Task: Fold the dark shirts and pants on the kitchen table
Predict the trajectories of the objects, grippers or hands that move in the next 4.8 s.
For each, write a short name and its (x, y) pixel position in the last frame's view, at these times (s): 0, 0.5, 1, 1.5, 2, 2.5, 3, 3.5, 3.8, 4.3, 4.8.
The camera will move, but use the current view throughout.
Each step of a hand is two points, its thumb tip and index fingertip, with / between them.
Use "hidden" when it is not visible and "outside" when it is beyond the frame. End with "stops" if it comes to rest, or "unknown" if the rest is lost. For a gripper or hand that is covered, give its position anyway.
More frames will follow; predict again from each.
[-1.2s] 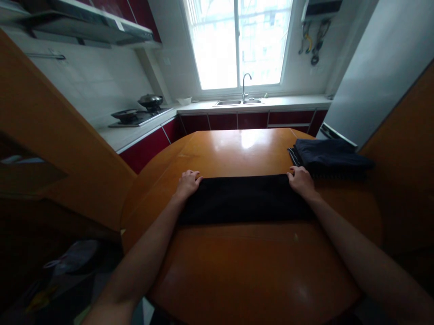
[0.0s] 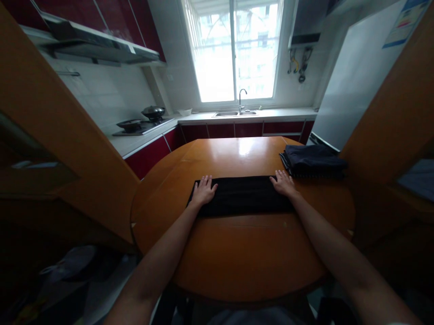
left hand: (217, 184)/(212, 176) (231, 186)/(230, 176) (241, 195)/(241, 186) (240, 194)/(241, 185) (241, 194)/(240, 185) (238, 190)/(236, 183) (210, 181)/(207, 176) (207, 180)/(207, 180) (207, 180)/(206, 180) (212, 179)/(209, 174) (249, 198)/(248, 189)
right hand: (271, 177)/(276, 171) (253, 183)/(254, 174) (243, 193)/(242, 185) (243, 193)/(243, 184) (244, 188)/(248, 181) (265, 179)/(271, 172) (268, 179)/(271, 174) (268, 179)/(271, 175) (268, 179)/(271, 175) (278, 177)/(283, 174) (280, 183)/(287, 184)

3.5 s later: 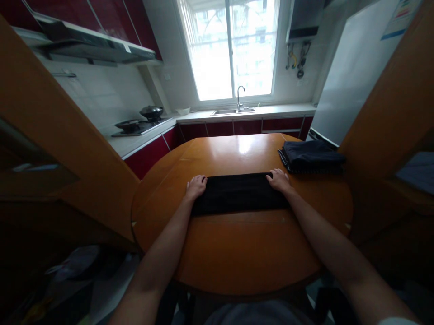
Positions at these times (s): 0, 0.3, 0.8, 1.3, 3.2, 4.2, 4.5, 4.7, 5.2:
black garment: (241, 192) (241, 192) (241, 192) (244, 192) (218, 195) (211, 193) stops
left hand: (206, 178)/(206, 178) (206, 178)/(205, 179) (211, 177)/(208, 172) (248, 195)/(247, 186) (216, 181)/(216, 175) (201, 187)/(199, 175) (203, 189)/(201, 176) (203, 191)/(200, 177) (210, 183)/(212, 174)
right hand: (267, 175)/(270, 172) (267, 176)/(270, 172) (277, 174)/(281, 171) (278, 179)/(285, 180) unknown

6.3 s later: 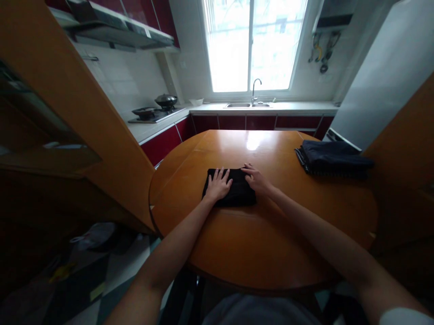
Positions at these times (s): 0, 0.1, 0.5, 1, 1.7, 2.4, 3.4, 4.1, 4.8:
right hand: (247, 176)/(240, 170) (241, 176)/(235, 174) (254, 172)/(249, 169) (248, 197)/(235, 183) (245, 185)/(237, 174) (251, 189)/(243, 178) (247, 166)/(243, 166) (246, 165)/(244, 165) (250, 162)/(246, 165)

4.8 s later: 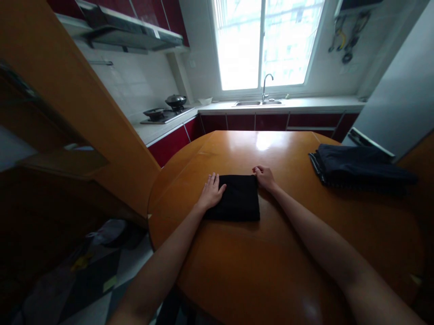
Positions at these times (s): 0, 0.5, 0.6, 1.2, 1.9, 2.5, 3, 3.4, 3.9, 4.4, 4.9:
black garment: (233, 197) (229, 196) (231, 196) (231, 195) (232, 184) (336, 158) (367, 150) (367, 154) (363, 159) stops
left hand: (225, 185)/(219, 175) (217, 190)/(213, 188) (219, 192)/(214, 193) (220, 185)/(213, 172) (218, 175)/(212, 157) (307, 152)/(305, 127) (339, 143)/(335, 125) (340, 145)/(327, 135) (351, 145)/(348, 139) (359, 157)/(347, 148) (294, 154)/(290, 148)
right hand: (256, 168)/(252, 171) (249, 183)/(255, 187) (245, 185)/(252, 187) (244, 183)/(252, 185) (250, 180)/(248, 176) (356, 156)/(351, 150) (383, 142)/(383, 140) unknown

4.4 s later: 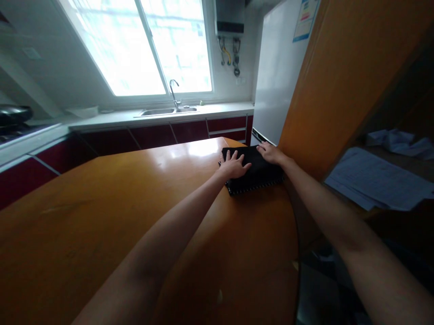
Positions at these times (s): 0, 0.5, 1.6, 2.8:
left hand: (251, 163)/(243, 154) (194, 179)/(192, 171) (168, 246)/(175, 224) outside
right hand: (256, 148)/(257, 145) (232, 161)/(227, 154) (166, 246)/(167, 227) unknown

